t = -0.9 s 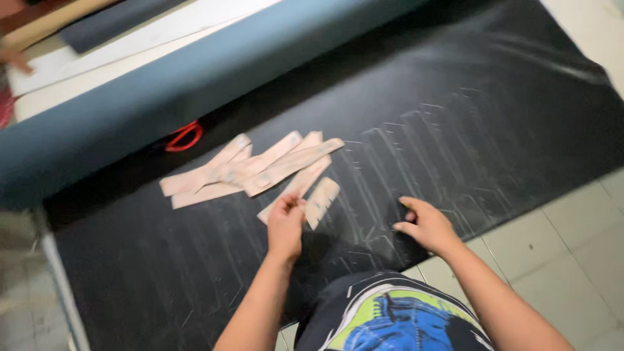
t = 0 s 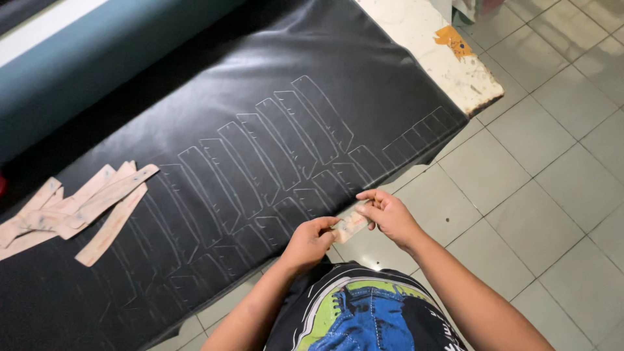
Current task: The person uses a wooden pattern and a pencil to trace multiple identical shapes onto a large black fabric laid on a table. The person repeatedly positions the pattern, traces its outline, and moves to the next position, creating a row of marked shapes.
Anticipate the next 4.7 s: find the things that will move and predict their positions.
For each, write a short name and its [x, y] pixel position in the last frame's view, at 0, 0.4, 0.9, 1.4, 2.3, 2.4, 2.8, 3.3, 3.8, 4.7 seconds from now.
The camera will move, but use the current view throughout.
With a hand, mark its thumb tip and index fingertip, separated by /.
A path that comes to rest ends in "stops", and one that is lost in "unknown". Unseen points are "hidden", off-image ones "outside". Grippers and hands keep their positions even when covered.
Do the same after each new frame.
small notched beige pattern piece: [351, 224] [364, 172] [366, 124] [359, 132] [360, 135] stops
left hand: [335, 234]/[339, 223] [340, 168]/[336, 151] [352, 149]/[346, 130] [348, 152]/[348, 133] [347, 151]/[350, 137] stops
right hand: [360, 209]/[356, 201] [381, 167]/[377, 164] [382, 138]/[377, 125] [373, 141]/[361, 121] [377, 144]/[363, 126] stops

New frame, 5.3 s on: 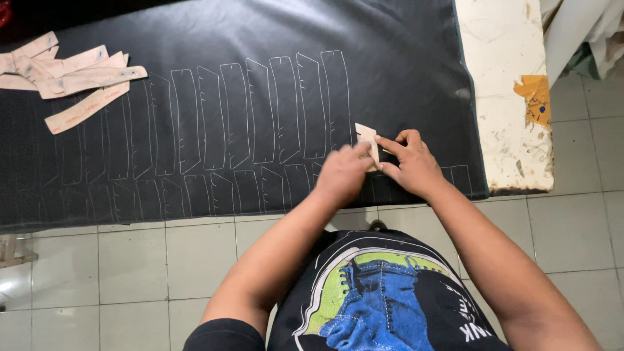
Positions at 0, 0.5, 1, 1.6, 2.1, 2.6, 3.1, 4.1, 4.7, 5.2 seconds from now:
small notched beige pattern piece: [369, 145] [366, 146] [367, 147] [367, 148] [367, 148] [367, 147] [382, 149] [444, 140] [444, 138] [437, 139]
left hand: [366, 169]/[375, 161] [378, 186]/[369, 161] [377, 187]/[369, 160] [362, 173]/[361, 142] [363, 173]/[364, 143] [362, 173]/[364, 149] [377, 174]/[377, 149] [437, 161]/[439, 141] [437, 160]/[437, 139] [433, 162]/[432, 138]
right hand: [382, 167]/[380, 141] [362, 148]/[364, 148] [370, 140]/[371, 141] [380, 162]/[377, 131] [379, 161]/[377, 131] [403, 140]/[404, 116] [477, 146]/[493, 123] [480, 157]/[494, 128] [475, 152]/[477, 133] [452, 161]/[445, 143]

